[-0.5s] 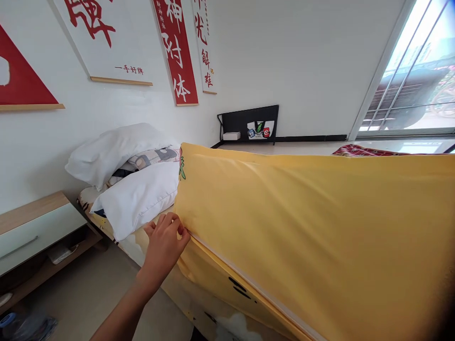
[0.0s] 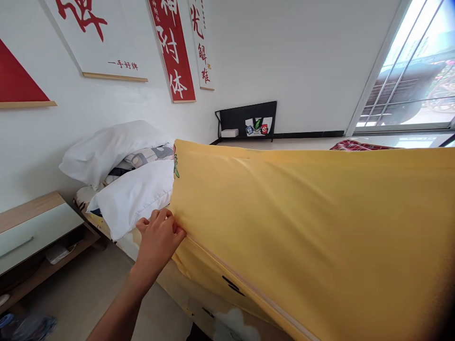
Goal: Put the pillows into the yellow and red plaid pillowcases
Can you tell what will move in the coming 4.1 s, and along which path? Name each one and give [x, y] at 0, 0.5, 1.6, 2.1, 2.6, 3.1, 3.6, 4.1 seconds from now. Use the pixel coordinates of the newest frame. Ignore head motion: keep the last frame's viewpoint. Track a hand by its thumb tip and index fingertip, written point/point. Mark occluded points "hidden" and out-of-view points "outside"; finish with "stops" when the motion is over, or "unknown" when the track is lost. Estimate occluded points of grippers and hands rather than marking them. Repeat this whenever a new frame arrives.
pillow in yellow rabbit-print pillowcase: [313, 232] [303, 239] [295, 240] [286, 245] [277, 239] [272, 241] stops
left hand: [174, 226]/[172, 236] [198, 199]/[195, 202] [175, 207]/[174, 215] [172, 211]/[167, 221] [195, 206]/[195, 200] [228, 189]/[229, 184] [222, 190]/[223, 185] [216, 195]/[218, 188]

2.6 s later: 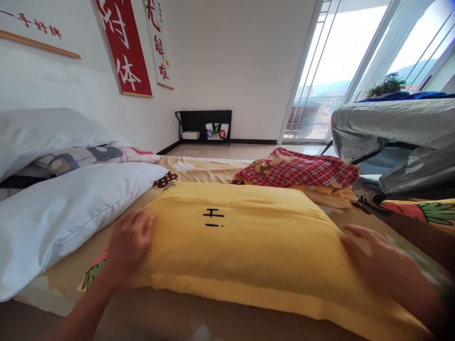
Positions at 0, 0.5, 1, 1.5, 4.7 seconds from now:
left hand: [152, 220]/[152, 211] [191, 194]/[191, 189] [185, 197]/[186, 191] [178, 202]/[180, 194] [134, 170]/[130, 186]
right hand: [339, 238]/[336, 231] [273, 203]/[274, 193] [284, 207]/[281, 197] [303, 223]/[293, 207] [373, 214]/[358, 229]

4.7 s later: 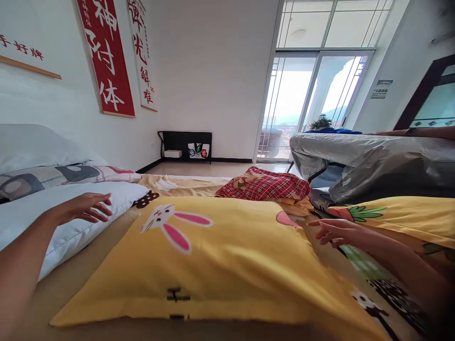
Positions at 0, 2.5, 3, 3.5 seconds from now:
left hand: [118, 190]/[110, 207] [241, 294]/[241, 297] [242, 321]/[237, 331] [154, 298]/[164, 297]

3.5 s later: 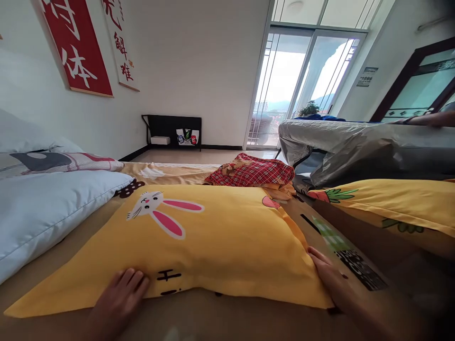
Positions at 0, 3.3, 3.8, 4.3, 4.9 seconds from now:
pillow in yellow rabbit-print pillowcase: [210, 239] [232, 232] [255, 228] [265, 217] [213, 229]
left hand: [136, 286]/[148, 284] [25, 130]/[32, 154] [11, 124]/[6, 153] [11, 105]/outside [172, 186]/[173, 181]
right hand: [308, 251]/[301, 256] [394, 124]/[398, 137] [411, 110]/[403, 125] [444, 84]/[404, 115] [232, 184]/[229, 184]

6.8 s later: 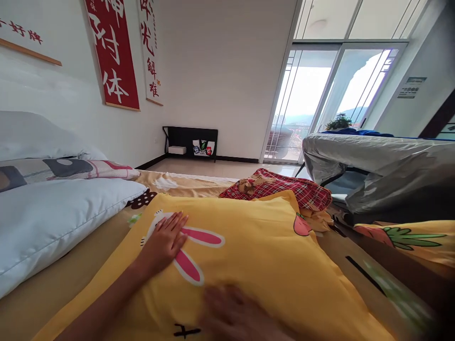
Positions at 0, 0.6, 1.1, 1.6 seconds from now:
left hand: [183, 236]/[187, 218] [179, 187]/[186, 176] [165, 203]/[167, 201] [177, 209]/[183, 207]
right hand: [220, 336]/[205, 314] [256, 223]/[253, 201] [226, 225]/[222, 212] [228, 226]/[224, 212]

